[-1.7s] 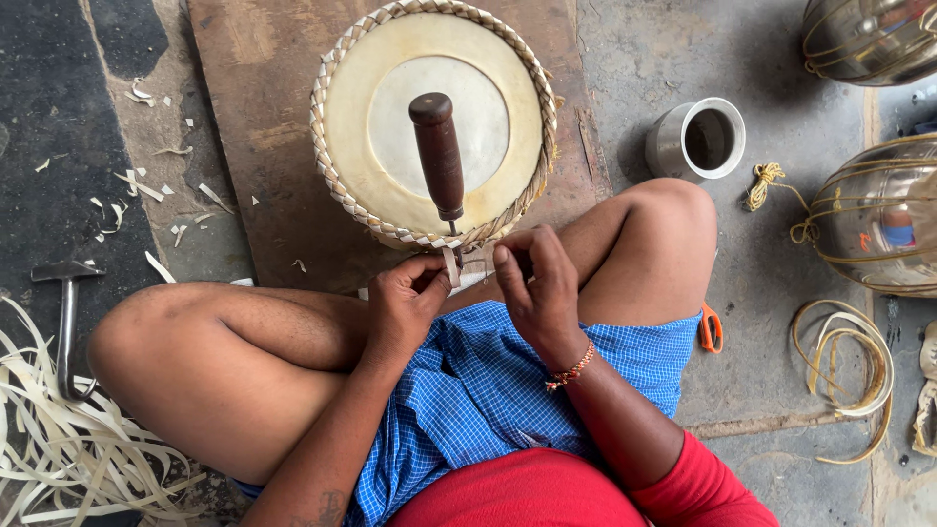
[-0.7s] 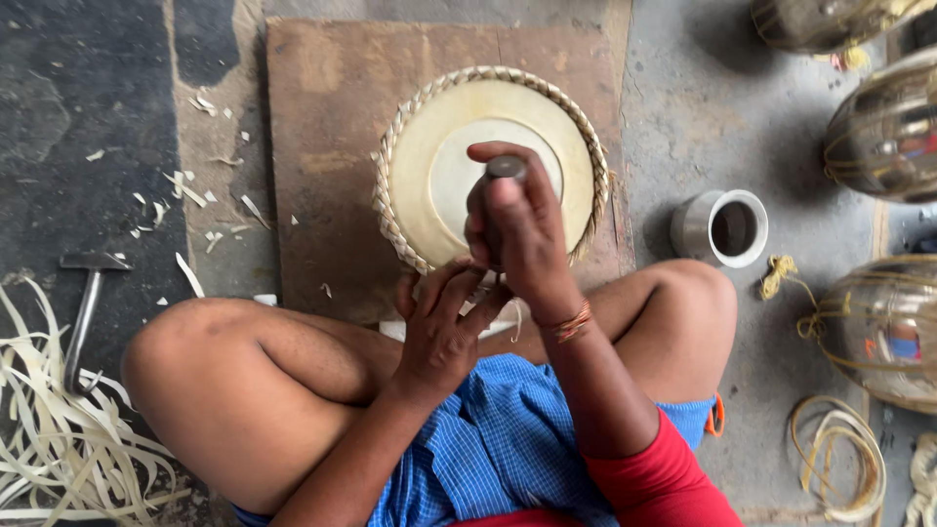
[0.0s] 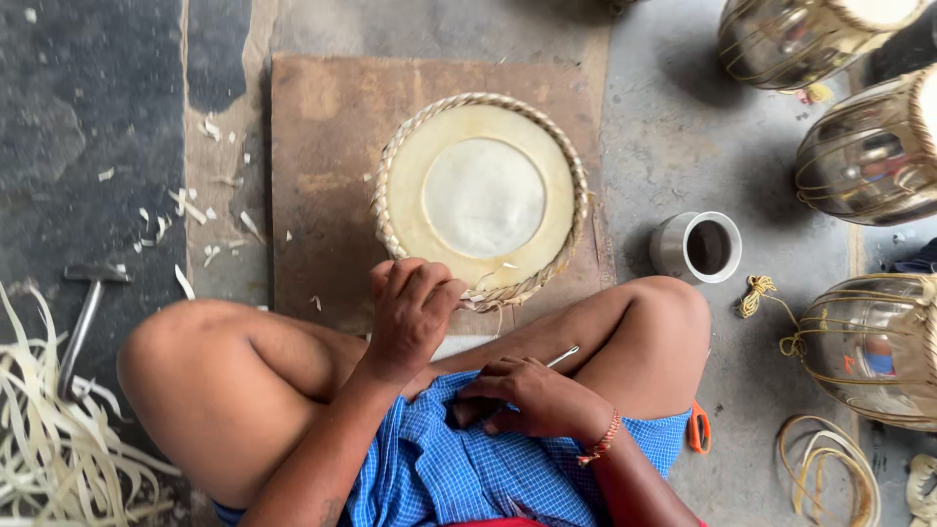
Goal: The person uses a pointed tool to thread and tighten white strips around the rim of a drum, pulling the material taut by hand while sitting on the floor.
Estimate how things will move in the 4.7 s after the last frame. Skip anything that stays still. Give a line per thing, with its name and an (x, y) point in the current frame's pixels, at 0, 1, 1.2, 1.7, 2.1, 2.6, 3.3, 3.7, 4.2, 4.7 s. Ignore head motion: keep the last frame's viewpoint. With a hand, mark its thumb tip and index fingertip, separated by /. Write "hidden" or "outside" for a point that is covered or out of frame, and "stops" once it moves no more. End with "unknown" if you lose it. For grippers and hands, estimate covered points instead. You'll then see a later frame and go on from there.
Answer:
drum with braided rim: (482, 201) (490, 161) (491, 153) (490, 161) (489, 182) (519, 201) (519, 182) (504, 164) (485, 159) (488, 151)
wooden-handled awl: (498, 398) (498, 357) (498, 357) (498, 357) (498, 357) (557, 384) (735, 242) (769, 253) (615, 186) (547, 167)
white lacing strip: (499, 313) (539, 167) (560, 182) (549, 217) (503, 253) (512, 313) stops
left hand: (461, 296)/(463, 283) (512, 241)/(501, 218) (514, 241)/(505, 217) (513, 248)/(504, 228) (502, 243)/(504, 231) (498, 275)/(494, 255) (506, 284)/(500, 266) (512, 296)/(499, 277) (512, 298)/(502, 283) (513, 281)/(497, 261)
right hand: (486, 432)/(457, 395) (518, 196)/(525, 189) (510, 206)/(520, 201) (554, 223)/(569, 226) (514, 289)/(524, 292) (554, 394)/(548, 359) (722, 238)/(751, 219) (890, 199)/(889, 180) (655, 143)/(664, 130) (573, 44)/(548, 49)

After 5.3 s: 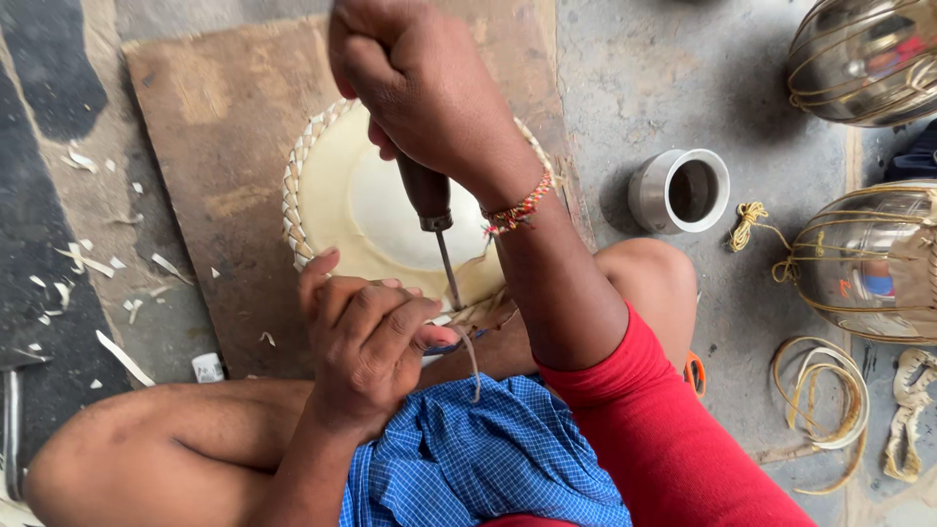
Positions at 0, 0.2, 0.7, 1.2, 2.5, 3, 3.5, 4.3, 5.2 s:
drum with braided rim: (410, 217) (416, 221) (408, 268) (416, 252) (401, 240) stops
wooden-handled awl: (430, 198) (442, 212) (434, 290) (400, 252) (400, 252) (400, 252) (433, 270) (421, 267) (418, 267)
white lacing strip: (468, 351) (468, 351) (468, 351) (447, 378) (429, 381) (424, 385) (430, 391) (429, 388) (427, 382)
left hand: (460, 332)/(437, 309) (470, 334)/(451, 312) (432, 407)/(417, 401) (458, 400)/(438, 381) (455, 410)/(435, 424) (437, 407)/(421, 428) (434, 411)/(416, 427) (437, 405)/(432, 390) (430, 397)/(429, 388)
right hand: (349, 33)/(358, 85) (367, 102)/(391, 149) (435, 228)/(413, 238) (468, 425)/(469, 416) (454, 422)/(457, 408) (496, 379)/(503, 359) (382, 222)/(380, 211) (370, 224)/(369, 214) (373, 227)/(367, 214)

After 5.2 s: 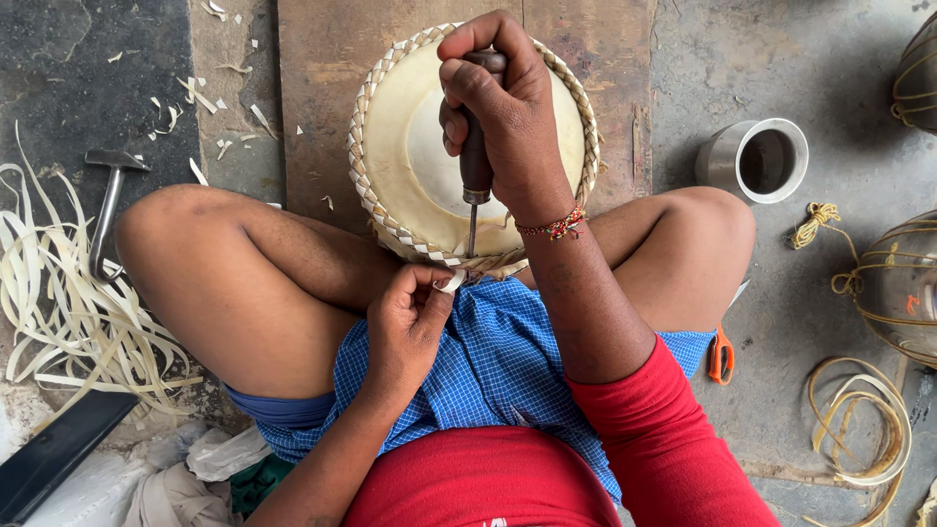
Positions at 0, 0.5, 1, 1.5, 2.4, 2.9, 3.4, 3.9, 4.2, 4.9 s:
drum with braided rim: (463, 152) (463, 152) (463, 152) (463, 152) (463, 152) (478, 142) (478, 157) (480, 154) (480, 149) (483, 157)
wooden-handled awl: (476, 158) (475, 157) (480, 160) (490, 155) (507, 151) (512, 149) (622, 21) (565, 281) (606, 285) (606, 285)
white lacing strip: (452, 283) (453, 285) (454, 288) (458, 286) (464, 281) (466, 285) (469, 289) (469, 289) (473, 273) (477, 273)
left hand: (452, 283)/(453, 279) (459, 285)/(458, 281) (466, 285)/(457, 278) (460, 305)/(464, 276) (480, 294)/(460, 269) (505, 292)/(511, 247) (495, 290)/(502, 264) (485, 282)/(468, 238) (483, 280)/(465, 241) (453, 275)/(448, 258)
right hand: (452, 69)/(450, 57) (447, 66)/(448, 54) (465, 72)/(463, 57) (476, 70)/(477, 54) (494, 63)/(491, 49) (497, 60)/(496, 38) outside (502, 327)/(495, 297) (472, 278)/(471, 253) (463, 296)/(469, 254)

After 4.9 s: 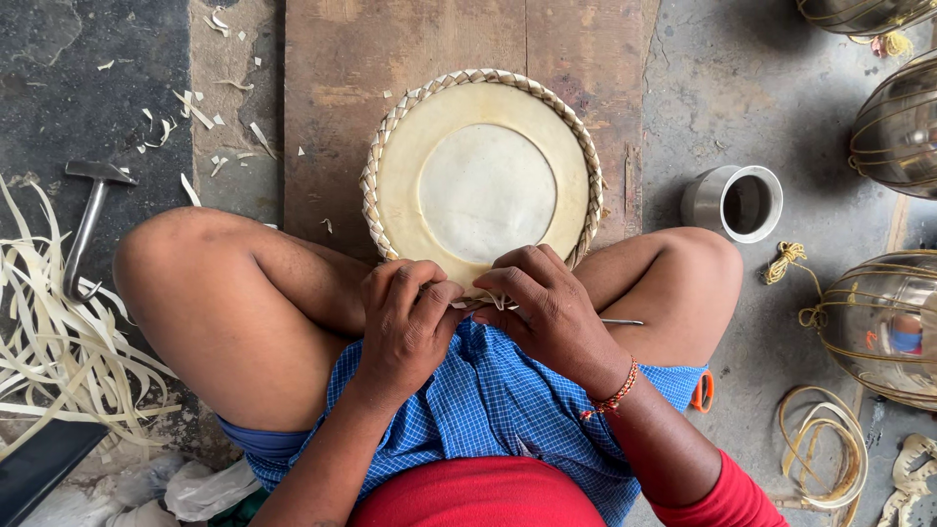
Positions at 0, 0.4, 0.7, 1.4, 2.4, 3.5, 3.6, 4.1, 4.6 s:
drum with braided rim: (482, 186) (503, 165) (495, 168) (460, 139) (511, 187) (511, 181) stops
wooden-handled awl: (612, 321) hidden hidden hidden (676, 254) (666, 283) (659, 268) (652, 297) (640, 314)
white lacing strip: (480, 300) (538, 257) (548, 221) (534, 245) stops
left hand: (460, 303)/(459, 287) (523, 272)/(502, 257) (529, 256)/(519, 235) (483, 151)/(446, 130) (521, 295)/(533, 275) (516, 293)/(514, 289) stops
right hand: (474, 325)/(481, 284) (526, 256)/(536, 248) (587, 206)/(594, 203) (511, 263)/(528, 245) (777, 205)/(759, 163) (757, 251)/(711, 253) (692, 241)/(680, 236) (668, 314)/(620, 279) (665, 337)/(620, 291)

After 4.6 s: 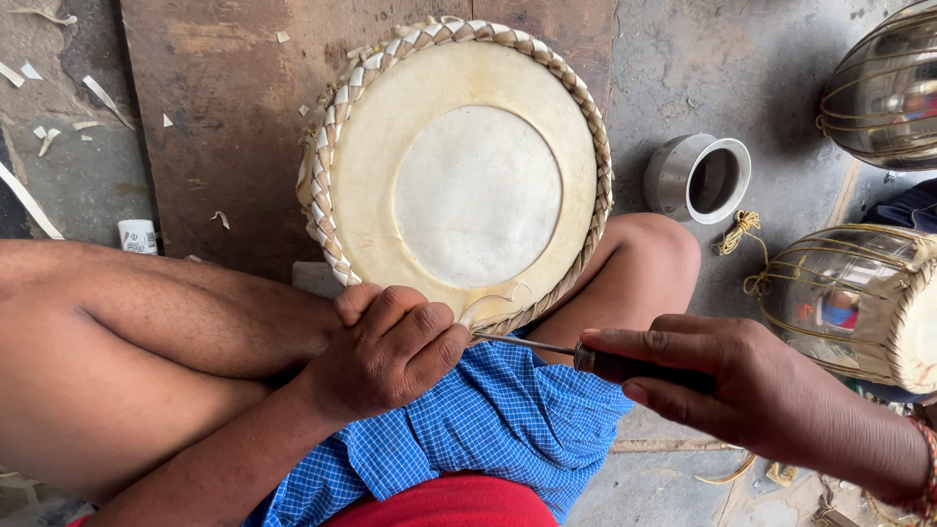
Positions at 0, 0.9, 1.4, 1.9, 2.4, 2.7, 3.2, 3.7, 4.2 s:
drum with braided rim: (458, 179) (439, 161) (445, 164) (468, 178) (454, 166) (453, 180) stops
wooden-handled awl: (608, 363) (512, 399) (514, 415) (497, 378) (499, 403) (488, 384) (498, 427) stops
white lacing strip: (480, 306) (480, 306) (480, 306) (480, 306) (480, 306) (496, 299) (506, 341) (489, 328) (480, 313)
left hand: (459, 337)/(461, 332) (462, 321)/(462, 322) (462, 315)/(464, 319) (476, 329)/(482, 323) (473, 325)/(477, 318) (491, 314)/(488, 279) (493, 317)/(519, 317) (498, 363)/(485, 342) (472, 318)/(464, 313)
right hand: (636, 402)/(589, 344) (502, 436)/(515, 374) (488, 422)/(519, 356) (486, 401)/(497, 328) (499, 422)/(480, 350) (477, 405)/(485, 333) (506, 335)/(506, 311) (495, 363)/(496, 344) (501, 374)/(514, 343)

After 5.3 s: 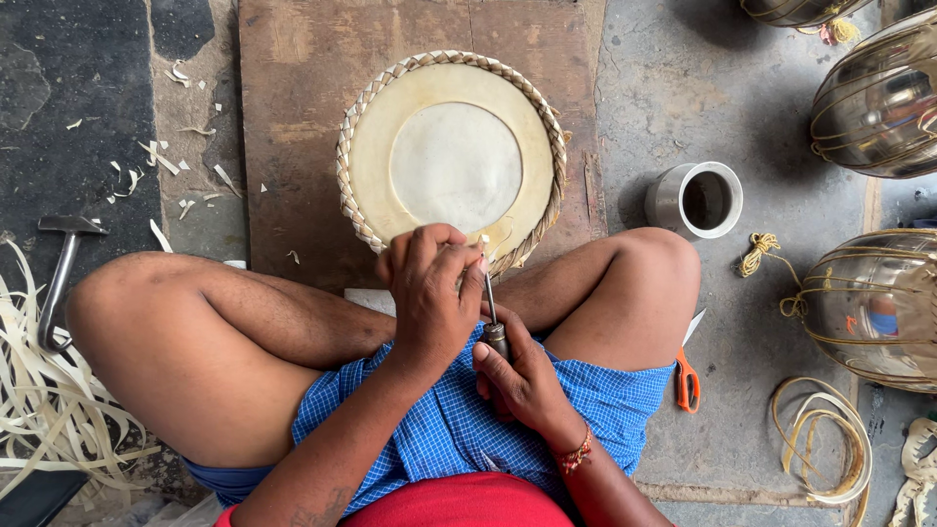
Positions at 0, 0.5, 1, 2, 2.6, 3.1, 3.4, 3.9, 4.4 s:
drum with braided rim: (451, 164) (432, 141) (457, 161) (453, 152) (441, 147) (435, 145) (434, 138) (438, 150) (434, 144)
wooden-handled awl: (495, 340) (538, 413) (474, 353) (474, 353) (545, 325) (542, 174) (524, 194) (551, 305) (569, 307)
white lacing strip: (482, 249) (460, 224) (470, 256) (481, 274) stops
left hand: (485, 262)/(478, 255) (456, 248)/(456, 240) (462, 276)/(466, 263) (470, 275)/(462, 251) (472, 275)/(472, 253) (469, 263)/(469, 246) stops
right hand: (479, 345)/(485, 297) (537, 443)/(522, 389) (484, 314)/(491, 284) (512, 305)/(510, 298) (581, 346)/(574, 304) (658, 169)/(629, 132) (616, 218)/(634, 169) (566, 339)/(573, 294) (581, 336)/(561, 290)

